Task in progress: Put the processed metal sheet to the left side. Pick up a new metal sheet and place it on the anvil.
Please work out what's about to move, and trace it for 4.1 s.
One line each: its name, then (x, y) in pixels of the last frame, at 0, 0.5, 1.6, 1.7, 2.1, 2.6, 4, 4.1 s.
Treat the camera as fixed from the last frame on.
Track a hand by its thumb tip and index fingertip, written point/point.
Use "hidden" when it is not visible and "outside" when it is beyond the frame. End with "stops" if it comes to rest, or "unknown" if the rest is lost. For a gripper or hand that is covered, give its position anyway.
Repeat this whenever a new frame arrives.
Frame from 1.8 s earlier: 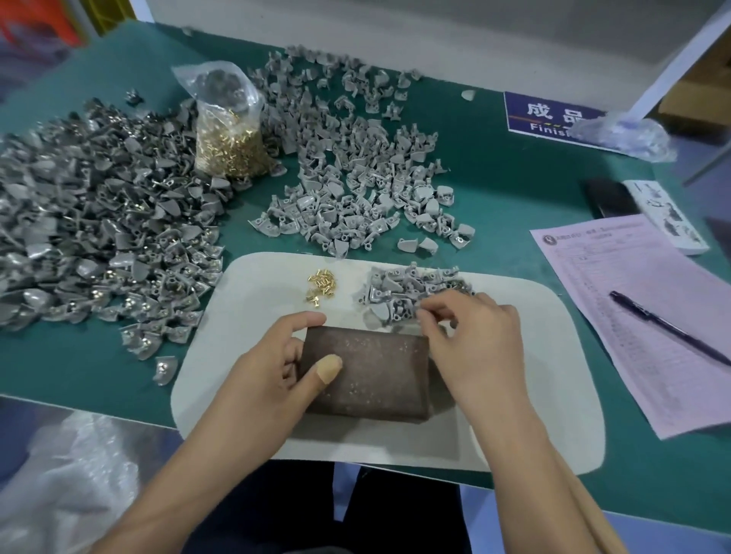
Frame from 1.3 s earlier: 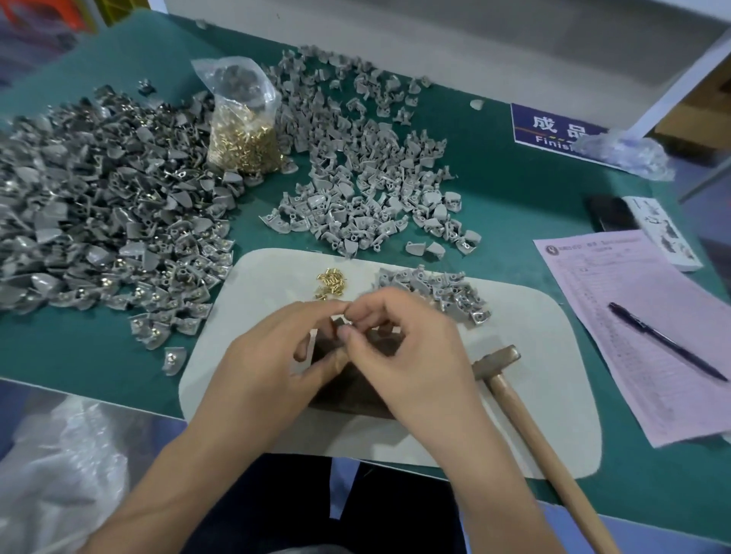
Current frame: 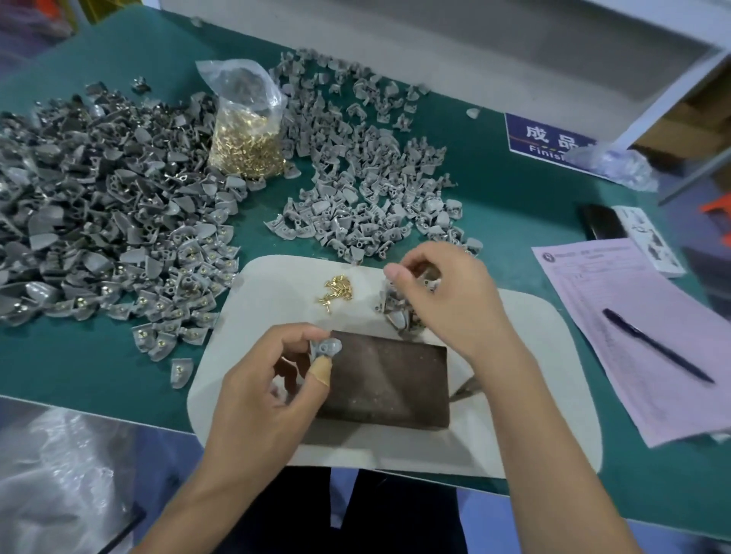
small grey metal piece: (326, 348) (326, 342) (402, 369) (402, 363) (341, 325) (308, 318) (388, 364) (388, 365)
small heap of grey metal pieces: (409, 306) (409, 297) (422, 279) (417, 274) (411, 268) (431, 279) stops
tiny brass rivet: hidden hidden hidden hidden hidden (318, 298) (433, 365) (441, 367)
left hand: (329, 358)/(326, 339) (326, 354)/(329, 336) (393, 378)/(404, 356) (395, 370)/(405, 350) (347, 335)/(341, 312) (310, 330)/(300, 308) (401, 377)/(387, 355) (406, 382)/(389, 346)
right hand: (391, 267)/(400, 272) (375, 311)/(381, 284) (408, 297)/(417, 236) (403, 292)/(412, 231) (367, 278)/(372, 273) (313, 300)/(333, 299) (430, 369)/(432, 368) (444, 371)/(440, 368)

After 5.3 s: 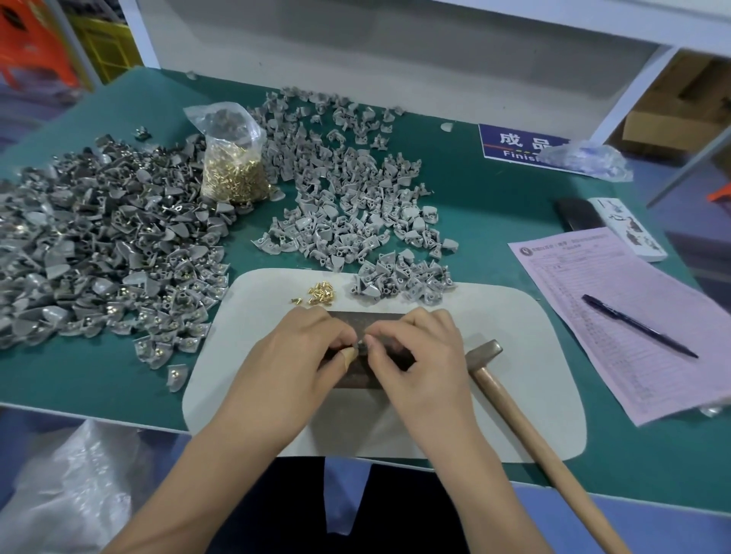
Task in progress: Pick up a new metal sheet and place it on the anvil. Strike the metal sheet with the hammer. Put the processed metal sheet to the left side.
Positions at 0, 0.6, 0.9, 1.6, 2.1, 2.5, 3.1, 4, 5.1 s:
wooden-handled hammer: (529, 435) (529, 435) (529, 435) (529, 435) (560, 447) (489, 413) (475, 402) (479, 403) (528, 425)
left hand: (353, 352)/(357, 344) (352, 354)/(359, 348) (354, 355)/(359, 348) (354, 355)/(362, 347) (360, 347)/(362, 347) (362, 343)/(359, 340) stops
right hand: (370, 338)/(365, 335) (367, 347)/(363, 349) (369, 346)/(362, 350) (367, 345)/(361, 350) (513, 394)/(519, 391) (433, 355)/(422, 355) (431, 341)/(411, 328) (433, 338)/(409, 325) (477, 376)/(486, 354)

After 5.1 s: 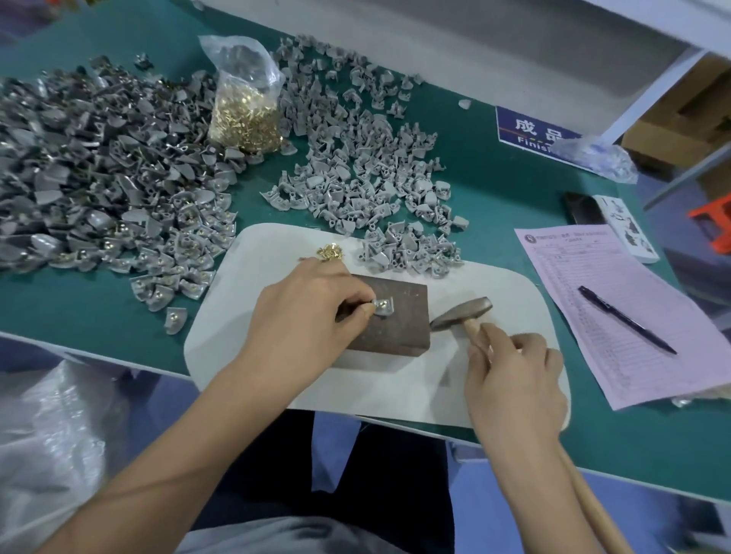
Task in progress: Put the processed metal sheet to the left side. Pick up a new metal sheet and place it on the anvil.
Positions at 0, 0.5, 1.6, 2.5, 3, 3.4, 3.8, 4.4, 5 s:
wooden-handled hammer: (521, 400) (500, 379) stops
small grey metal piece: (384, 306) (256, 305) hidden hidden hidden hidden hidden hidden hidden
small grey metal piece: hidden hidden hidden hidden hidden (375, 257) (374, 242) (367, 311) (356, 311)
tiny brass rivet: hidden hidden hidden (309, 254) (390, 256) (392, 267) (394, 279) (398, 297) hidden
left hand: (372, 301)/(370, 304) (249, 315)/(250, 308) (292, 255)/(297, 239) (305, 244)/(297, 249) (397, 239)/(387, 259) (365, 253)/(383, 247) (376, 244)/(391, 233) (362, 310)/(373, 301) (353, 314)/(355, 310)
right hand: (477, 350)/(487, 331) (266, 300)/(264, 300) (375, 259)/(370, 259) (387, 261)/(380, 262) (394, 256)/(394, 251) (405, 257)/(402, 255) (415, 252)/(412, 254) (406, 301)/(401, 300) (358, 299)/(353, 296)

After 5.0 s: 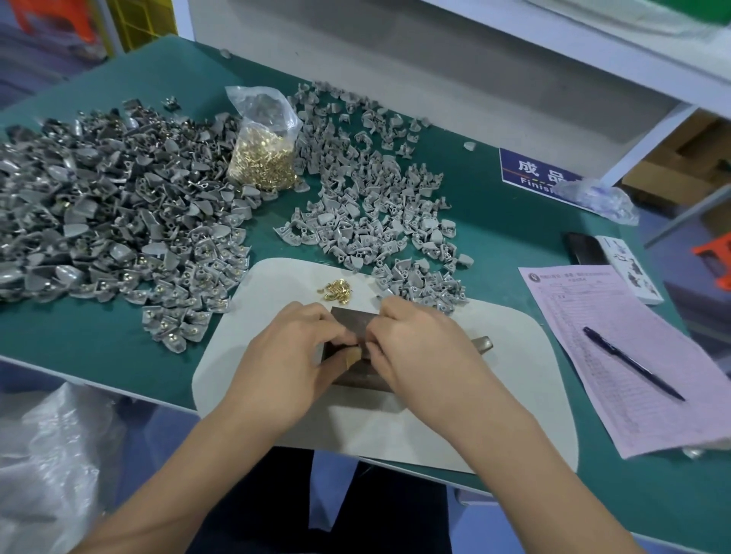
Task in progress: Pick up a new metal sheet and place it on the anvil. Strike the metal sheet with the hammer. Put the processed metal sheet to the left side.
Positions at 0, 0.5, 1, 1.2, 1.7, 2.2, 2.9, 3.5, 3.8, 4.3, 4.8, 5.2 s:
wooden-handled hammer: (482, 345) (482, 345) (482, 345) (482, 345) (482, 345) (532, 438) (486, 412) (481, 405) (482, 416) (487, 414) (546, 433) (515, 426)
right hand: (365, 338)/(361, 335) (371, 347)/(366, 347) (372, 346)/(368, 355) (374, 346)/(372, 359) (373, 349)/(362, 350) (493, 373)/(496, 371) (439, 352)/(425, 325) (430, 353)/(426, 322) (434, 364)/(430, 332) (439, 359)/(437, 326) (504, 389)/(502, 350) (380, 346)/(380, 329)

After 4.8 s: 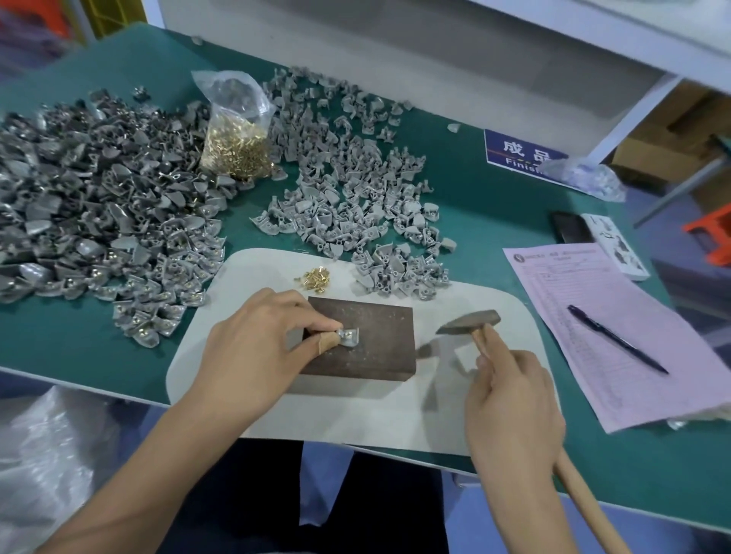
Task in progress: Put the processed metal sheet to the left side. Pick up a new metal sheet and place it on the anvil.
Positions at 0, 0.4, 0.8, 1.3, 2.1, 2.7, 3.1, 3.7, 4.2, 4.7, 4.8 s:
wooden-handled hammer: (529, 411) (501, 411) stops
small grey metal piece: (348, 337) (344, 334) (206, 330) (154, 322) hidden hidden hidden hidden hidden hidden hidden
small grey metal piece: hidden hidden hidden hidden hidden hidden (383, 285) (369, 271) (348, 335) stops
tiny brass rivet: hidden hidden hidden hidden (303, 279) (392, 289) (433, 299) (419, 303) (391, 317) (348, 326) hidden
left hand: (342, 336)/(342, 330) (331, 340)/(336, 332) (203, 343)/(197, 327) (146, 337)/(144, 328) (298, 269)/(300, 271) (392, 278)/(392, 293) (383, 287)/(367, 275) (362, 271)/(385, 257) (345, 317)/(350, 314) (333, 340)/(352, 333) (341, 339)/(355, 331)
right hand: (487, 369)/(485, 331) (357, 331)/(357, 315) (218, 322)/(218, 330) (165, 320)/(167, 317) (378, 297)/(373, 292) (397, 295)/(397, 285) (441, 303)/(429, 308) (421, 315)/(417, 307) (396, 324)/(392, 320) (355, 328)/(350, 324) (352, 327)/(345, 327)

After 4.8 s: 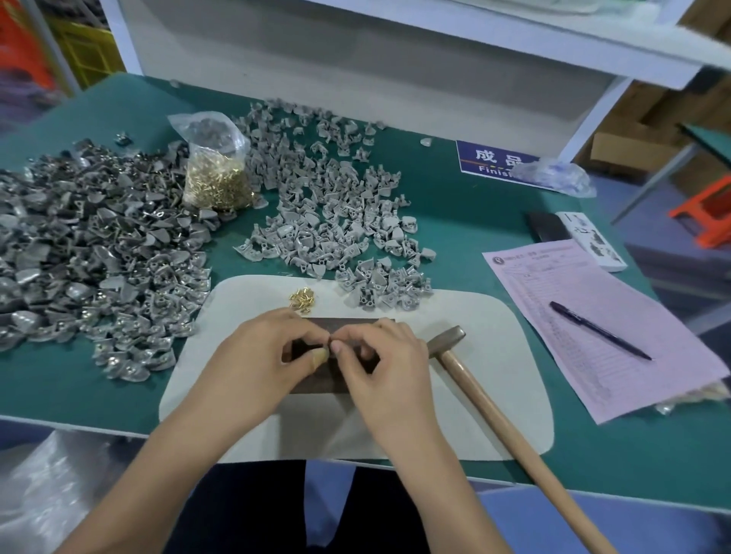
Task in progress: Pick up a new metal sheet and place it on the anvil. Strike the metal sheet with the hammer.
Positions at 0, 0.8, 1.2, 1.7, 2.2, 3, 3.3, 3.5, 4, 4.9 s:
wooden-handled hammer: (493, 418) (493, 418) (493, 418) (493, 418) (493, 418) (493, 418) (504, 419) (490, 409) (441, 392) (425, 404)
left hand: (326, 356)/(337, 347) (325, 346)/(326, 349) (323, 346)/(328, 342) (321, 347)/(320, 341) (325, 344)/(320, 339) (327, 342)/(324, 335) stops
right hand: (335, 344)/(328, 344) (336, 327)/(332, 332) (330, 330)/(329, 339) (330, 331)/(327, 334) (333, 332)/(333, 339) (413, 315)/(411, 303) (459, 380)/(464, 369) (474, 343)/(450, 355) (395, 341)/(384, 342) (376, 355)/(368, 330)

